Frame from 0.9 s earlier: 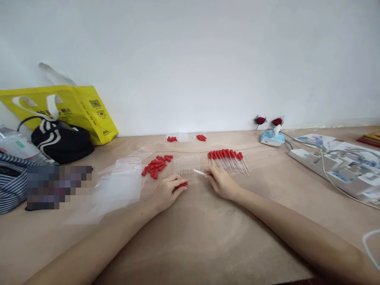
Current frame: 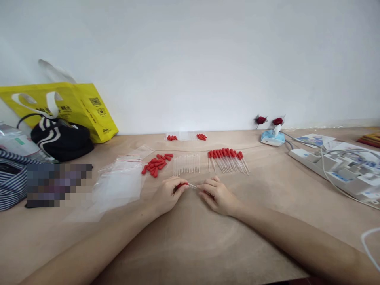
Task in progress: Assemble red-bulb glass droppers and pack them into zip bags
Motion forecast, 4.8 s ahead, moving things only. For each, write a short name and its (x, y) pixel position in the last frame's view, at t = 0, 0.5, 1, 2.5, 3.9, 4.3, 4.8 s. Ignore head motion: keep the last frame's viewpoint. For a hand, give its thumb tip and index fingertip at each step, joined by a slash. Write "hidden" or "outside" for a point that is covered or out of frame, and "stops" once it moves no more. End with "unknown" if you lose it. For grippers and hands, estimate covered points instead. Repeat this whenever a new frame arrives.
red rubber bulb: (184, 184) (188, 191) (188, 190) hidden (207, 154) stops
glass dropper tube: (195, 187) (196, 190) (195, 189) hidden (207, 164) stops
red rubber bulb: hidden hidden hidden hidden (187, 186) (191, 190) (192, 192)
left hand: (187, 185)/(189, 188) (189, 192)/(191, 196) (191, 191)/(192, 194) (157, 171)/(157, 167) (190, 187)/(193, 188) (193, 191)/(195, 194) (194, 193)/(196, 196)
right hand: (201, 193)/(196, 191) (206, 191)/(199, 192) (200, 191)/(198, 191) (199, 160)/(202, 162) (207, 189)/(198, 188) (209, 190)/(201, 191) (202, 191)/(200, 195)

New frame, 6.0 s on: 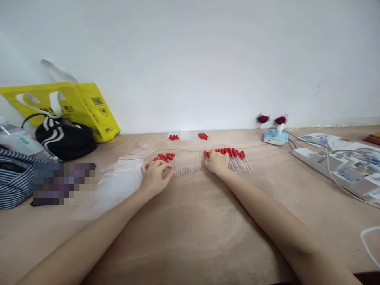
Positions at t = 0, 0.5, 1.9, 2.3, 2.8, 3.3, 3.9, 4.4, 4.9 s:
red rubber bulb: hidden hidden (191, 184) (191, 183) (191, 188) (192, 187) (206, 151) (207, 153) (207, 154)
glass dropper tube: hidden hidden (203, 184) (200, 184) (199, 188) (198, 187) (208, 159) hidden hidden
red rubber bulb: hidden hidden hidden hidden hidden (184, 191) (182, 180) stops
left hand: (172, 170)/(172, 170) (162, 159)/(161, 160) (191, 185)/(193, 186) (191, 185)/(194, 185) (192, 189)/(194, 190) (193, 189)/(194, 191) (180, 181)/(181, 178) (180, 181)/(179, 182) (182, 181)/(182, 182)
right hand: (209, 159)/(211, 157) (202, 160)/(203, 161) (210, 187)/(206, 187) (206, 189)/(203, 189) (209, 188)/(201, 191) (202, 189)/(199, 190) (210, 156)/(210, 156) (207, 158)/(207, 161) (198, 159)/(201, 160)

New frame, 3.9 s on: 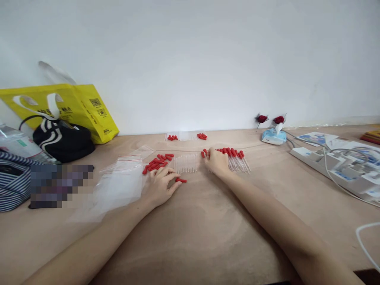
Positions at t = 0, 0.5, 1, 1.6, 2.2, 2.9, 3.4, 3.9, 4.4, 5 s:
red rubber bulb: (181, 180) (180, 181) (179, 182) (180, 178) (187, 184) (187, 189) (189, 191) (210, 153) hidden hidden
glass dropper tube: hidden hidden hidden (206, 167) (197, 184) (196, 188) (197, 190) (212, 161) hidden hidden
red rubber bulb: hidden hidden hidden (158, 148) (158, 148) (158, 148) (158, 148) (158, 148) (165, 147) (172, 146)
left hand: (179, 182)/(180, 178) (179, 182)/(178, 183) (181, 182)/(181, 183) (179, 179)/(183, 178) (189, 186)/(191, 185) (190, 191)/(192, 193) (192, 192)/(193, 194) unknown
right hand: (209, 156)/(209, 156) (206, 159)/(206, 161) (197, 160)/(201, 160) (207, 167)/(206, 167) (206, 189)/(199, 187) (207, 191)/(198, 191) (201, 192)/(198, 192) (212, 162)/(211, 158) (208, 160)/(207, 162) (196, 161)/(199, 163)

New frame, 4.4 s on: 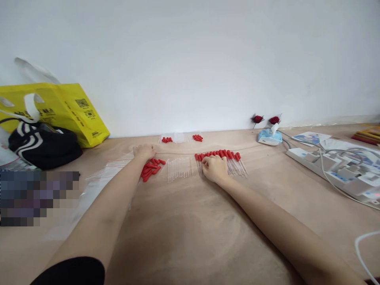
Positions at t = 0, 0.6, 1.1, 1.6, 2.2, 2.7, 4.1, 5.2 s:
red rubber bulb: (157, 153) (165, 151) (177, 195) (180, 192) (178, 193) (181, 201) (207, 157) hidden
glass dropper tube: hidden hidden (201, 174) (194, 187) (190, 192) (192, 197) (209, 164) hidden
pile of red rubber bulbs: (152, 168) (152, 168) (152, 168) (152, 168) (152, 168) (152, 168) (152, 168) (164, 171)
clear zip bag: (113, 178) (113, 178) (113, 178) (113, 178) (113, 178) (113, 178) (113, 178) (136, 205)
left hand: (156, 152)/(153, 151) (167, 157)/(167, 152) (178, 195)/(182, 190) (183, 192)/(185, 190) (183, 192)/(186, 192) (188, 200)/(189, 202) (178, 192)/(177, 183) (167, 158)/(170, 164)
right hand: (204, 164)/(203, 166) (192, 165)/(195, 167) (207, 176)/(201, 173) (204, 191)/(199, 191) (203, 196)/(193, 195) (203, 198)/(196, 198) (210, 163)/(209, 163) (172, 180)/(171, 175)

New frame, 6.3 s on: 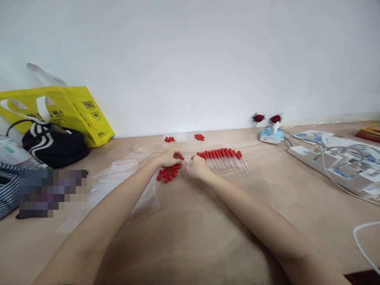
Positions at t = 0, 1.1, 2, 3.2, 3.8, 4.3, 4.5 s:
red rubber bulb: (178, 156) (184, 191) (184, 195) (204, 158) (199, 155) stops
glass dropper tube: (188, 162) (201, 188) (195, 195) (213, 164) (204, 161) hidden hidden
left hand: (183, 162)/(183, 160) (187, 192)/(190, 192) (188, 195)/(189, 198) (183, 192)/(185, 182) (184, 194)/(185, 193) (175, 176)/(176, 174) (173, 168)/(174, 167)
right hand: (188, 166)/(190, 163) (208, 192)/(205, 193) (203, 196)/(199, 198) (211, 166)/(209, 166) (204, 161)/(204, 159) (203, 164)/(204, 164) (202, 166)/(203, 163)

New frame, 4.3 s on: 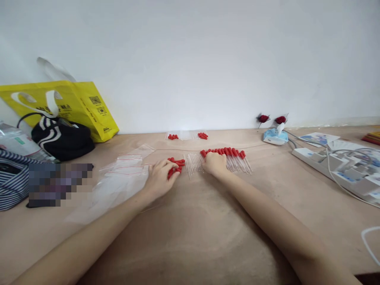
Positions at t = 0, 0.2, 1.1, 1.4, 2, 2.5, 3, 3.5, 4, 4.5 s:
red rubber bulb: hidden (173, 161) (193, 192) (188, 186) (188, 187) (189, 187) (190, 185) (192, 188) (189, 187) (202, 155)
glass dropper tube: hidden hidden (206, 184) (203, 186) (199, 189) (199, 188) (199, 185) (200, 187) (196, 187) (203, 161)
left hand: (178, 172)/(180, 171) (177, 164)/(178, 164) (194, 194)/(197, 190) (190, 188)/(191, 188) (190, 187)/(191, 190) (191, 187)/(193, 190) (192, 186)/(193, 188) (196, 188)/(196, 190) (190, 186)/(192, 186) (184, 182)/(184, 169)
right hand: (206, 162)/(207, 162) (205, 164)/(206, 161) (215, 187)/(209, 188) (212, 190)/(207, 191) (207, 193)/(203, 194) (209, 190)/(204, 190) (211, 185)/(206, 186) (204, 186)/(205, 188) (202, 190)/(203, 190) (204, 162)/(205, 161)

